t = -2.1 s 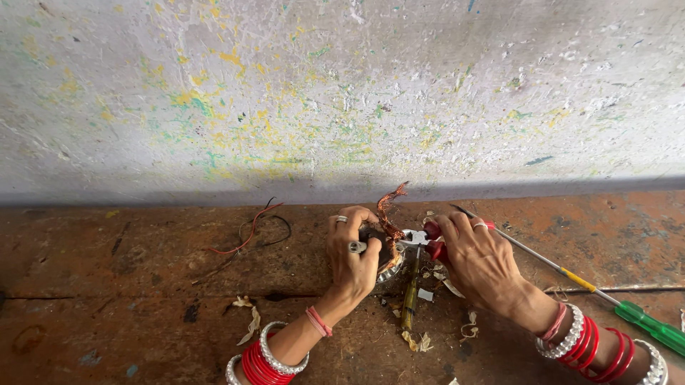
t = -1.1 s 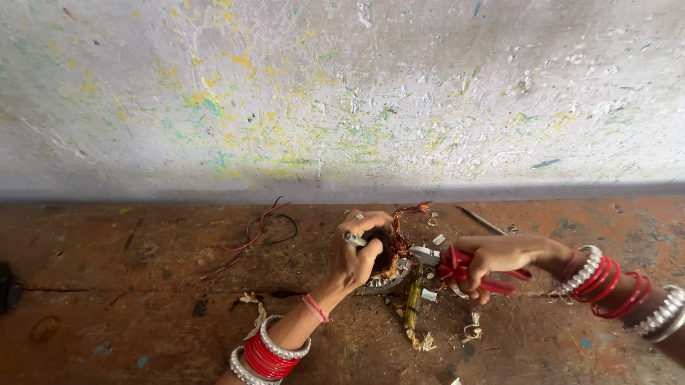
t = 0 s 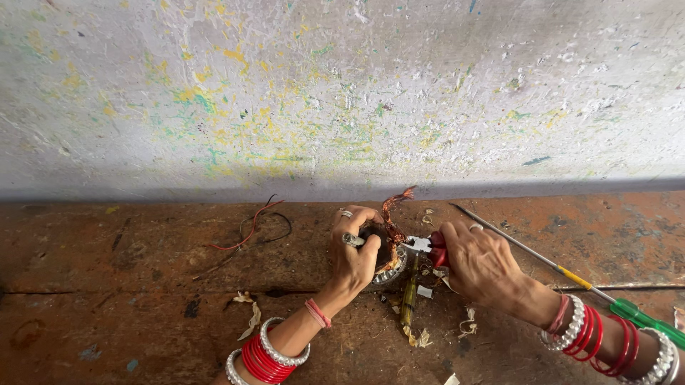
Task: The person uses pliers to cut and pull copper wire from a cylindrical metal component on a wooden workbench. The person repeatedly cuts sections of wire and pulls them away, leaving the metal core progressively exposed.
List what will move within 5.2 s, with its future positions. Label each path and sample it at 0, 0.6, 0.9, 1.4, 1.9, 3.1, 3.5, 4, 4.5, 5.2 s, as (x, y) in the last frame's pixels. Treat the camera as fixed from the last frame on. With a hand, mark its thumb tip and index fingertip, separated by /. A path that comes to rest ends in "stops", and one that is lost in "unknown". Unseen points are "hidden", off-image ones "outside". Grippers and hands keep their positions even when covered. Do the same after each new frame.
red-handled cutting pliers: (435, 247) (443, 271) (440, 255) (428, 232) (425, 237) (437, 242) (468, 217) (440, 232) (434, 237) (426, 242)
round metal motor stator: (380, 255) (377, 261) (376, 250) (378, 250) (376, 251) (366, 248) (367, 246) (367, 247) (371, 248) (371, 251)
bundle of copper wire: (391, 216) (402, 234) (397, 222) (385, 214) stops
right hand: (446, 251)/(449, 237) (460, 294)/(451, 287) (454, 277)/(438, 267) (444, 237)/(443, 215) (442, 236)/(440, 215) (442, 253)/(451, 250) (453, 244)/(449, 238) (460, 248)/(449, 207) (447, 254)/(446, 199) (440, 246)/(449, 217)

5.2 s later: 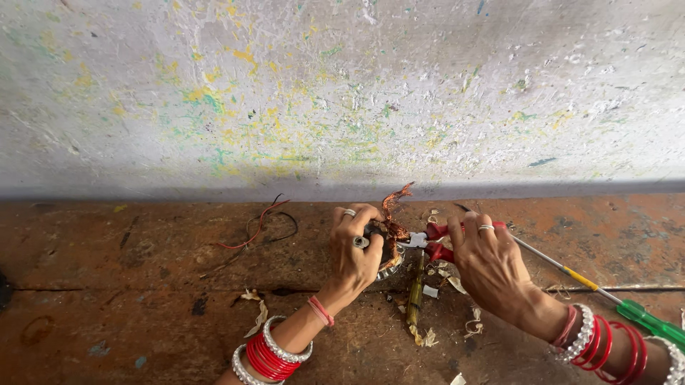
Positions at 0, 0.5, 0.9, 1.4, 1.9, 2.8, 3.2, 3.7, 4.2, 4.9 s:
red-handled cutting pliers: (436, 242) (439, 250) (452, 264) (441, 247) (435, 243) (461, 269) (487, 236) (480, 233) (496, 282) (500, 279)
round metal motor stator: (380, 250) (383, 252) (385, 254) (383, 249) (383, 248) (388, 257) (394, 265) (381, 248) (384, 252) (385, 258)
bundle of copper wire: (391, 214) (396, 217) (401, 217) (397, 213) (394, 212) (411, 228) (423, 239) (410, 223) (412, 223) (397, 223)
left hand: (373, 232)/(376, 224) (377, 233)/(381, 226) (379, 237)/(386, 230) (377, 233)/(383, 224) (375, 230)/(380, 221) (389, 241)/(390, 231) (397, 258)/(400, 241) (386, 237)/(385, 228) (386, 236)/(384, 223) (385, 238)/(382, 217)
right hand: (449, 246)/(458, 217) (460, 256)/(446, 239) (484, 295)/(455, 282) (456, 258)/(457, 247) (454, 245)/(456, 225) (485, 292)/(470, 288) (523, 246)/(487, 237) (493, 249)/(510, 252) (485, 279)/(478, 237) (418, 240)/(398, 232)

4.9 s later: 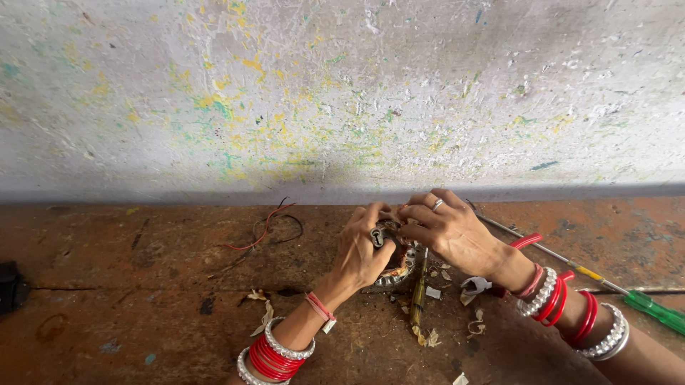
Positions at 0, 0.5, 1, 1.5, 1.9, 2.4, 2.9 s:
red-handled cutting pliers: (497, 278) (497, 278) (497, 278) (497, 278) (495, 270) (458, 248) (457, 256)
bundle of copper wire: (402, 224) (431, 241) (417, 219) (417, 219) (418, 216) (395, 209) (381, 208)
left hand: (391, 238)/(388, 217) (402, 244)/(397, 241) (392, 238)/(382, 226) (401, 242)/(391, 223) (396, 236)/(387, 221) (404, 252)/(374, 229) (393, 257)/(362, 227)
right hand: (423, 239)/(403, 232) (431, 189)/(414, 194) (467, 230)/(464, 229) (540, 296)/(512, 249) (515, 274)/(518, 255) (490, 256)/(473, 229) (452, 268)/(444, 218)

